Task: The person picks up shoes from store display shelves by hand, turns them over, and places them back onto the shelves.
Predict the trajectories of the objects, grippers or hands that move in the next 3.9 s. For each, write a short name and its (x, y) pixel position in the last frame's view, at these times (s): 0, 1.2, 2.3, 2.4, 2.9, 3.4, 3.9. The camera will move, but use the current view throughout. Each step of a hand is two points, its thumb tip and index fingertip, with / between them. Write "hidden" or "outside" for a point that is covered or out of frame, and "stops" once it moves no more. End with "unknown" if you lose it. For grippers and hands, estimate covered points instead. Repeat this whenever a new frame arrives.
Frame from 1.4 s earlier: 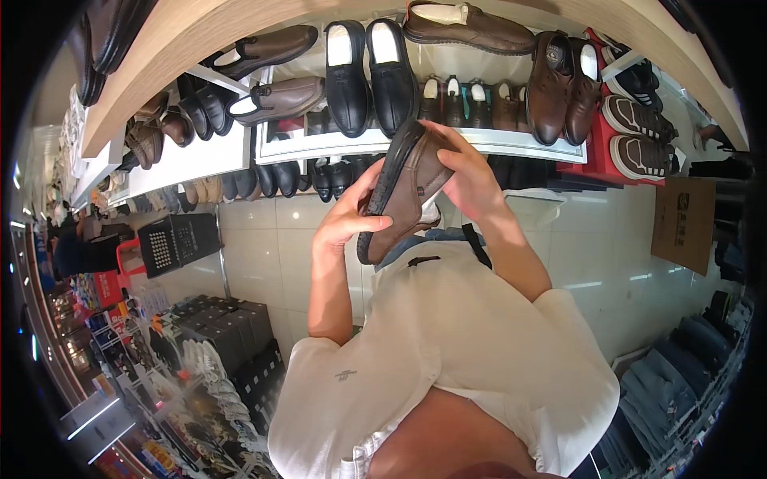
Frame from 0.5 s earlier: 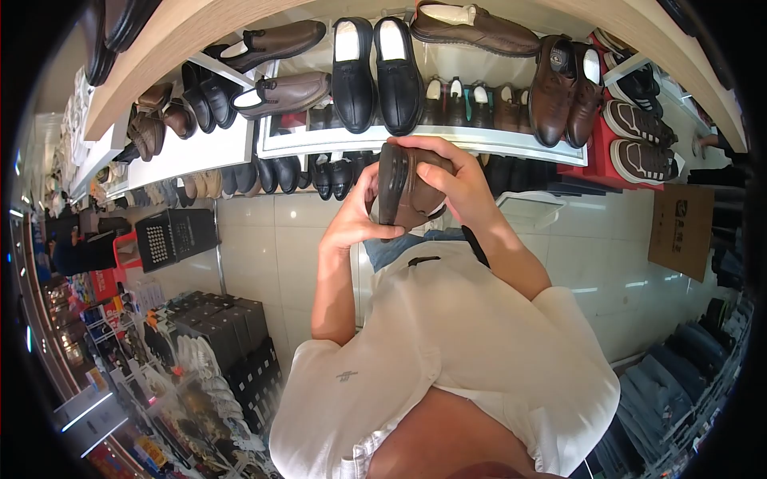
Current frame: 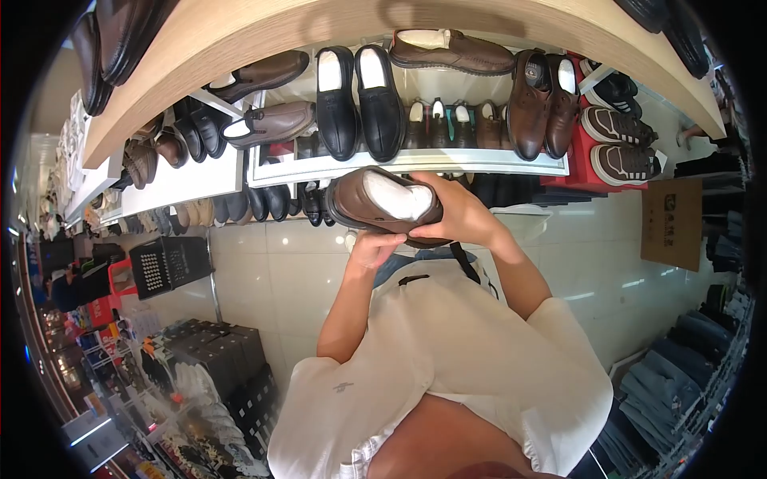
light brown leather loafer: (383, 201) (448, 112) (445, 88) (446, 88) (444, 89) (443, 90) (435, 97)
left hand: (402, 237)/(397, 199) (387, 221)/(389, 216) (380, 233)/(383, 230) (382, 233)/(384, 230) (382, 241)/(385, 239) (370, 236)/(373, 233) (330, 266)/(330, 256)
right hand: (417, 235)/(415, 174) (459, 130)/(467, 101) (450, 106)/(474, 78) (449, 106)/(474, 82) (450, 107)/(471, 90) (448, 108)/(472, 90) (434, 138)/(463, 116)

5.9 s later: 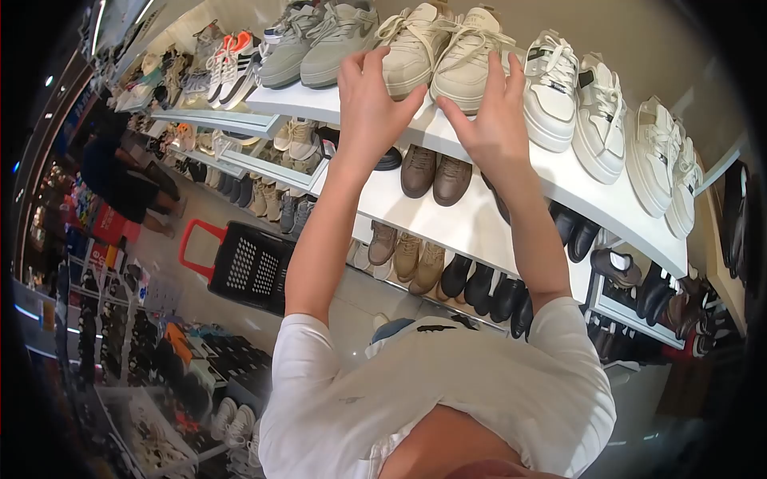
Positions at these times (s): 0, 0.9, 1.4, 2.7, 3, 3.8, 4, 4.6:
left hand: (421, 92)/(386, 52) (417, 91)/(403, 54) (419, 95)/(407, 59) (401, 82)/(380, 47) (295, 55)/(275, 41) (345, 73)/(325, 46) stops
right hand: (448, 99)/(497, 56) (429, 88)/(458, 61) (432, 93)/(463, 68) (521, 109)/(554, 93) (521, 100)/(556, 93) (525, 96)/(559, 91) (525, 97)/(558, 92) (519, 102)/(554, 95)

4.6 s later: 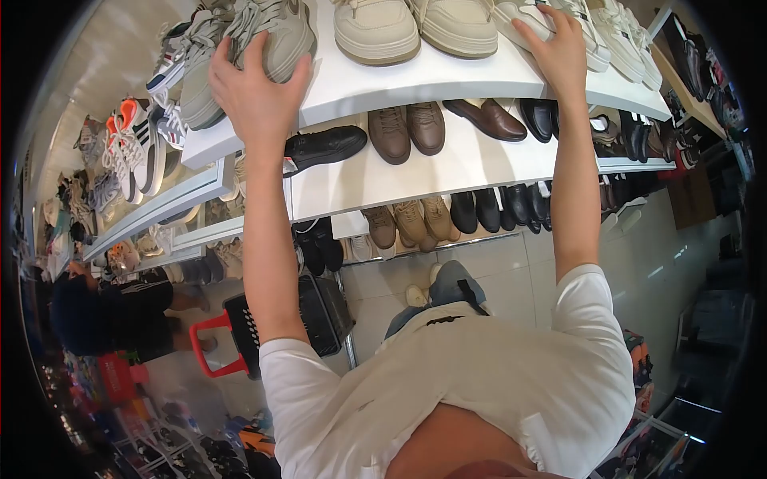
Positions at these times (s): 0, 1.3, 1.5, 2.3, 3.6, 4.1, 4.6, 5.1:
black leather loafer: hidden (630, 127) (630, 127) (630, 127) (655, 152) (662, 156) (659, 165) (658, 162)
left hand: (304, 59)/(267, 35) (432, 296)/(419, 294) (479, 265)/(467, 259) (607, 225)/(604, 223) (655, 156)/(641, 151) (665, 138)/(667, 146) (670, 152)/(677, 162) (665, 148)/(669, 152)
right hand: (519, 24)/(543, 9) (538, 289)/(544, 286) (562, 297)/(564, 293) (620, 259)/(620, 259) (664, 138)/(656, 136) (678, 138)/(666, 132) (668, 124)/(653, 132) (667, 130)/(653, 127)

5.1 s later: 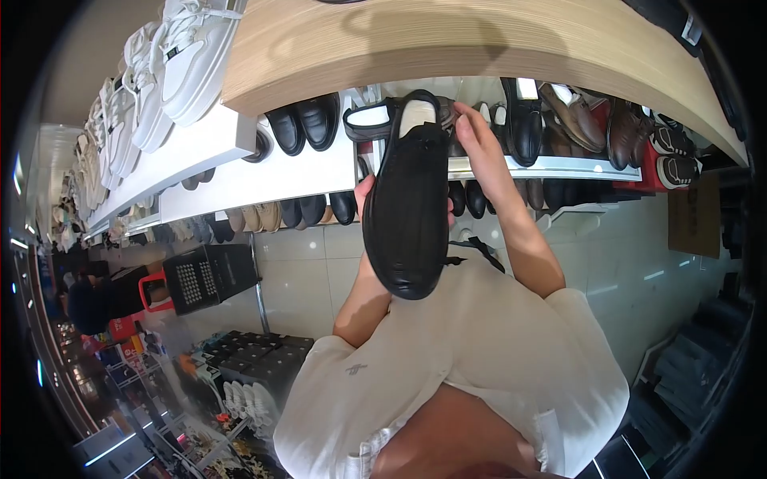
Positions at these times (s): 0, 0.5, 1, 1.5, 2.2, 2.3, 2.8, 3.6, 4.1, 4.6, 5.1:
black leather loafer: (407, 198) (403, 174) (407, 170) (407, 166) (408, 163) (408, 163) (409, 164) (413, 163) (465, 151) (491, 122) (487, 126)
left hand: (384, 176)/(443, 176) (386, 178)/(388, 160) (410, 175)/(403, 163) (416, 179)/(401, 159) (421, 195)/(395, 157) (421, 196)/(393, 157) (421, 200)/(394, 155) (425, 199)/(395, 154) (444, 188)/(409, 159) (434, 210)/(419, 195) (464, 230)/(451, 221)
right hand: (464, 119)/(455, 111) (416, 207)/(409, 174) (421, 191)/(435, 163) (430, 180)/(435, 161) (433, 190)/(432, 178) (435, 190)/(433, 180) (441, 202)/(435, 178) (439, 201)/(434, 179) (484, 199)/(475, 188) (502, 149)/(493, 149) (497, 147)/(492, 169)

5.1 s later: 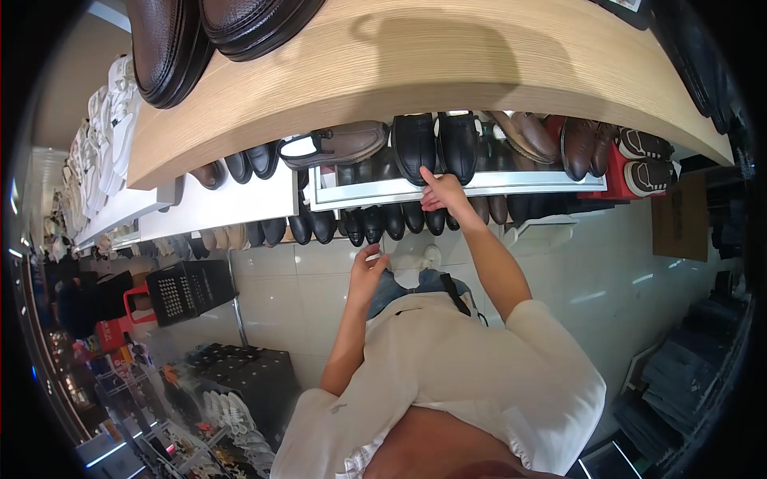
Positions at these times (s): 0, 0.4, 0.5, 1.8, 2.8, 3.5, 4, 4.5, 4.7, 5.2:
dark reddish-brown slip-on shoe: (209, 175) (209, 175) (209, 175) (209, 175) (169, 261) (152, 292) (156, 306) (168, 301) (168, 305) (168, 287)
left hand: (386, 256)/(377, 246) (379, 268)/(374, 264) (372, 271)/(369, 265) (211, 337)/(217, 332) (133, 269)/(145, 260) (125, 281)/(130, 287) (128, 297)/(137, 305) (149, 318)/(152, 295) (150, 323)/(153, 299) (151, 293)/(158, 274)
right hand: (422, 169)/(424, 190) (422, 171)/(427, 193) (422, 171)/(426, 193) (204, 214)/(206, 193) (136, 274)/(148, 261) (118, 267)/(131, 259) (125, 290)/(133, 274) (150, 318)/(163, 302) (154, 321)/(165, 307) (150, 295)/(164, 285)

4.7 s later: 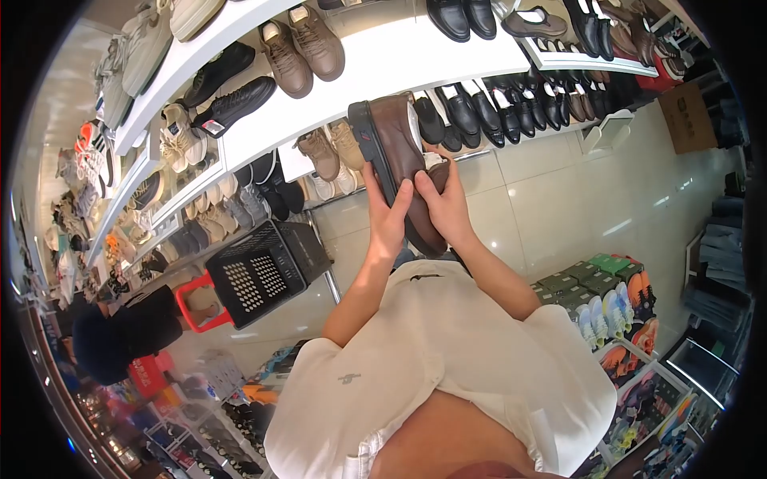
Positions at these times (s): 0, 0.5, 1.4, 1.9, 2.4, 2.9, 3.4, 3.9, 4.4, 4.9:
dark reddish-brown slip-on shoe: (400, 171) (397, 131) (390, 38) (379, 34) (394, 37) (396, 31) (397, 24) (397, 24) (397, 24) hidden
left hand: (408, 180)/(373, 157) (389, 131)/(377, 117) (322, 131)/(327, 136) (324, 141)/(329, 145) (330, 136)/(334, 140) (349, 134)/(355, 139) (404, 133)/(407, 140) (525, 160)/(522, 155) (571, 109)/(566, 113) (548, 70)/(545, 76)
right hand: (416, 175)/(430, 150) (401, 126)/(425, 112) (385, 37)/(395, 18) (369, 33)/(374, 17) (392, 38)/(395, 25) (440, 109)/(449, 95) (500, 272)/(499, 281) (550, 244)/(549, 251) (585, 123)/(586, 126) (591, 32)/(604, 34)

